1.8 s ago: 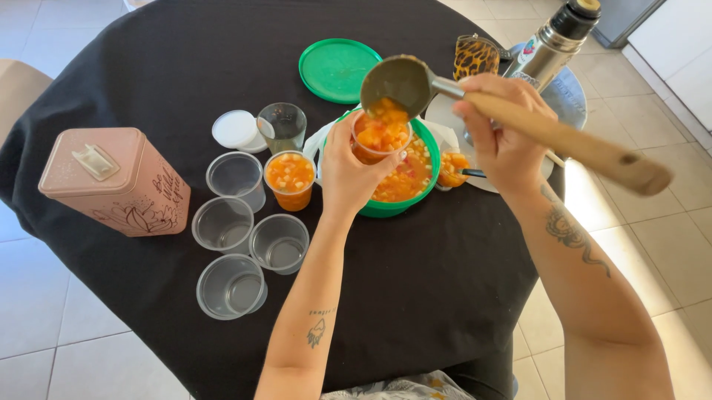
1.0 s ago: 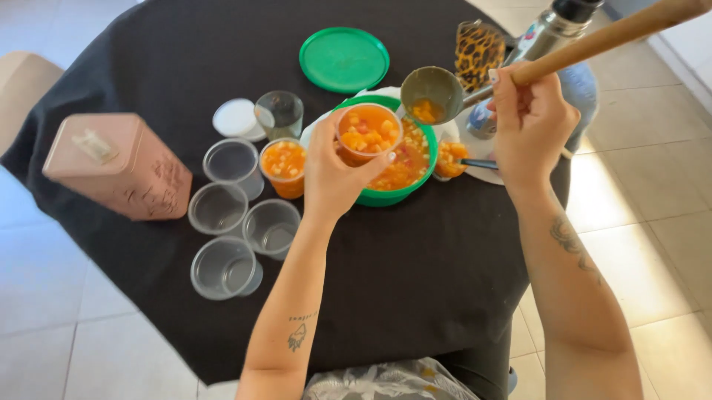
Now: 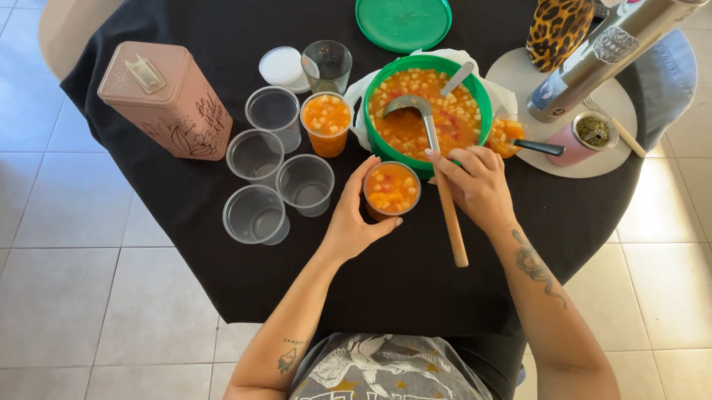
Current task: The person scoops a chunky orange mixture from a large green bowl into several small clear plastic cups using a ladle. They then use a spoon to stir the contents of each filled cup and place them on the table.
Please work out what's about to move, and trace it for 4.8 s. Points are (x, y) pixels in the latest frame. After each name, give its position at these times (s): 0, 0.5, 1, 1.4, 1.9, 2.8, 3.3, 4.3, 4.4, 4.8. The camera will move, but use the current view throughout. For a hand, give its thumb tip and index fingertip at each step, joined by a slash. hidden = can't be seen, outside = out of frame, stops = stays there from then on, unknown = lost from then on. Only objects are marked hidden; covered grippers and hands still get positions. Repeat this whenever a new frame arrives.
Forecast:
metal spoon: (456, 80) (448, 87) (450, 91) (482, 60) (460, 123) (437, 183) (430, 195) (439, 164) (447, 157) (447, 129)
left hand: (402, 222)/(375, 157) (400, 220)/(381, 163) (398, 221)/(375, 166) (402, 218)/(374, 166) (390, 233)/(374, 175) (402, 226)/(377, 167) (412, 222)/(378, 174) (412, 199)/(372, 153) stops
right hand: (432, 172)/(433, 156) (460, 78)/(447, 81) (468, 69)/(473, 90) (506, 61)/(512, 71) (492, 126)/(488, 126) (457, 186)/(456, 177) (445, 196)/(444, 191) (456, 164)/(454, 157) (462, 159)/(461, 151) (468, 132)/(467, 125)

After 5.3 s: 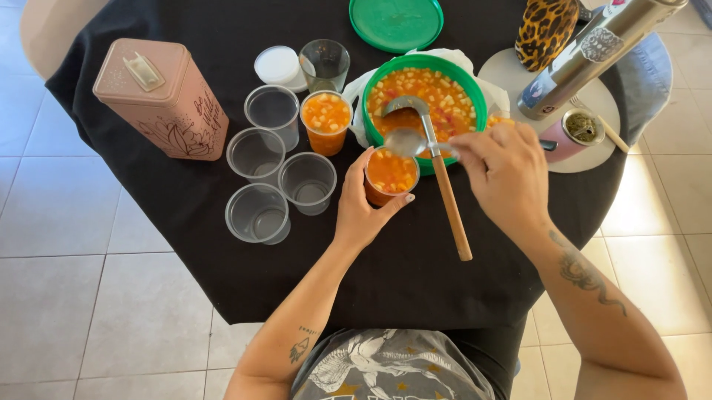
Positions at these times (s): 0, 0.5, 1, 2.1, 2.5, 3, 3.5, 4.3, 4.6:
metal spoon: (442, 147) (426, 171) (434, 163) (429, 170) (430, 166) (446, 128) (440, 133) (426, 169) (429, 163)
right hand: (459, 146)/(456, 142) (438, 170)/(438, 168) (447, 164)/(446, 157) (438, 169)/(437, 164) (444, 167)/(443, 160) (459, 130)/(459, 123) (463, 133)/(456, 131) (436, 168)/(438, 164) (438, 164)/(439, 160)

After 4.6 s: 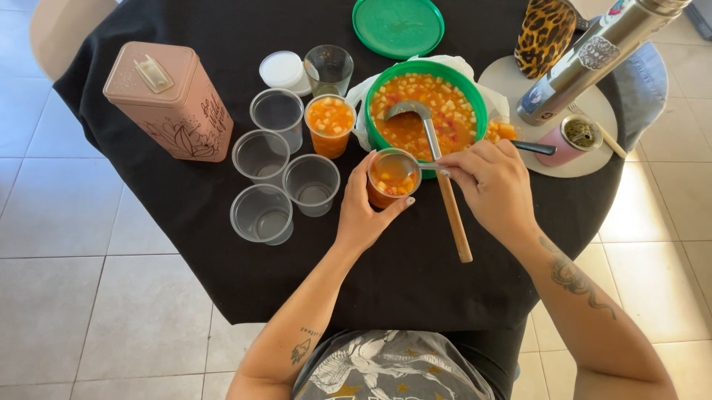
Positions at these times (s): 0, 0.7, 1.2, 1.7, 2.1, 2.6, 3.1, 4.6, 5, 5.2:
metal spoon: (431, 166) (428, 174) (431, 169) (428, 174) (426, 173) (442, 152) (436, 130) (473, 166) (506, 159) (511, 151)
clear plastic cup: (393, 178) (394, 178) (393, 178) (393, 177) (392, 179) (393, 179) (393, 178) (401, 177) (411, 184) (409, 180)
left hand: (412, 201)/(374, 153) (412, 202)/(375, 154) (412, 201)/(374, 153) (413, 201)/(375, 154) (412, 202)/(375, 154) (412, 201)/(374, 154) (411, 201)/(373, 153) (396, 267)/(363, 205) (416, 199)/(392, 145) (427, 198)/(391, 142)
right hand: (440, 167)/(440, 162) (440, 173)/(439, 171) (444, 170)/(442, 164) (439, 172)/(440, 172) (441, 172)/(439, 169) (456, 154)/(456, 146) (458, 136)/(449, 135) (484, 179)/(492, 172) (510, 169)/(522, 162) (515, 167)/(525, 158)

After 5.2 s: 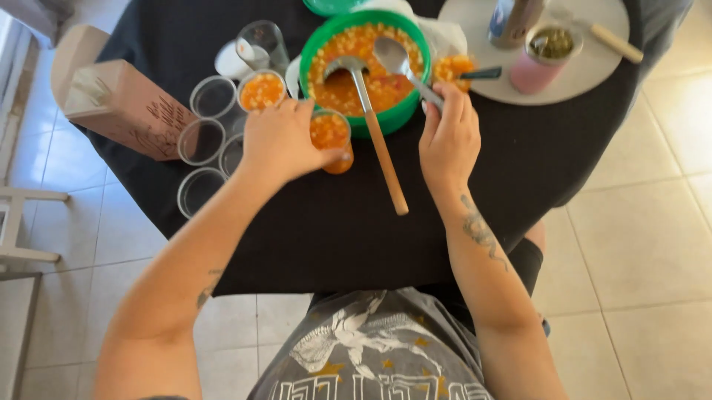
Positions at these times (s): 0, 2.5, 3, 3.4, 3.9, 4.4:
metal spoon: (419, 83) (408, 84) (442, 125) (464, 133) stops
clear plastic cup: (330, 139) (289, 129) stops
clear plastic cup: (234, 158) (234, 158) (234, 158) (242, 163) (312, 204) (311, 205)
right hand: (428, 100)/(437, 88) (429, 108)/(422, 97) (456, 152)/(459, 140) (475, 160)/(479, 155) (477, 162)/(482, 156) (480, 161)/(486, 154)

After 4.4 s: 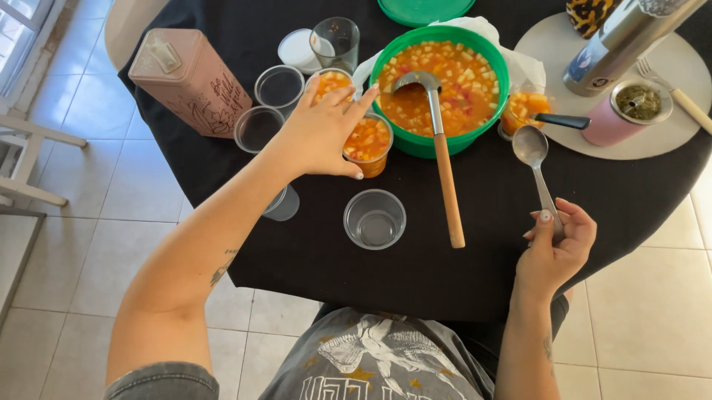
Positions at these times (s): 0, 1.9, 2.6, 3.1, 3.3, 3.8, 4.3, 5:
metal spoon: (541, 183) (537, 197) (529, 190) (523, 185) (520, 184) (530, 176) (485, 45) (445, 31)
clear plastic cup: (368, 143) (290, 51) (312, 157) (315, 160) (315, 160) (315, 154) stops
left hand: (363, 178)/(375, 86) (275, 66)/outside (273, 162)/(333, 139) (279, 155)/(336, 147) (283, 155)/(340, 144) (335, 253)/(353, 177) (378, 251)/(341, 167) (390, 243)/(375, 179)
right hand: (550, 212)/(559, 207) (551, 212)/(562, 205) (545, 216)/(555, 211) (544, 214)/(553, 209) (543, 215)/(554, 208) (552, 207)/(560, 196) (526, 45)/(506, 49) (446, 172)/(441, 157)

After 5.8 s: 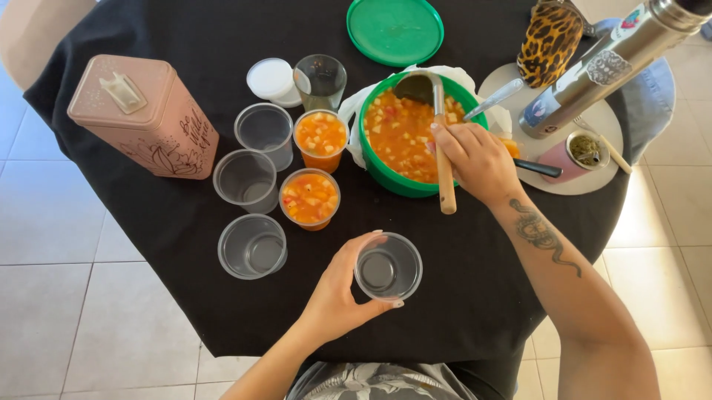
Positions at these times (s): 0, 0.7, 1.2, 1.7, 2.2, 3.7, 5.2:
metal ladle with wooden handle: (441, 128) (466, 74) (501, 79) (541, 64) (568, 31) (578, 78) (541, 82)
clear plastic cup: (387, 267) (393, 271) (419, 186) (422, 89) (422, 92) (400, 78) (399, 76)
left hand: (399, 303)/(380, 234) (404, 308)/(387, 237) (440, 226)/(399, 148) (442, 116)/(400, 69) (430, 118)/(408, 64) (425, 95)/(383, 52) (424, 95)/(378, 49)
right hand: (431, 142)/(436, 129) (463, 65)/(464, 79) (504, 56)/(500, 83) (545, 40)/(533, 72) outside/(577, 14) (587, 62)/(572, 81) (537, 59)/(529, 91)

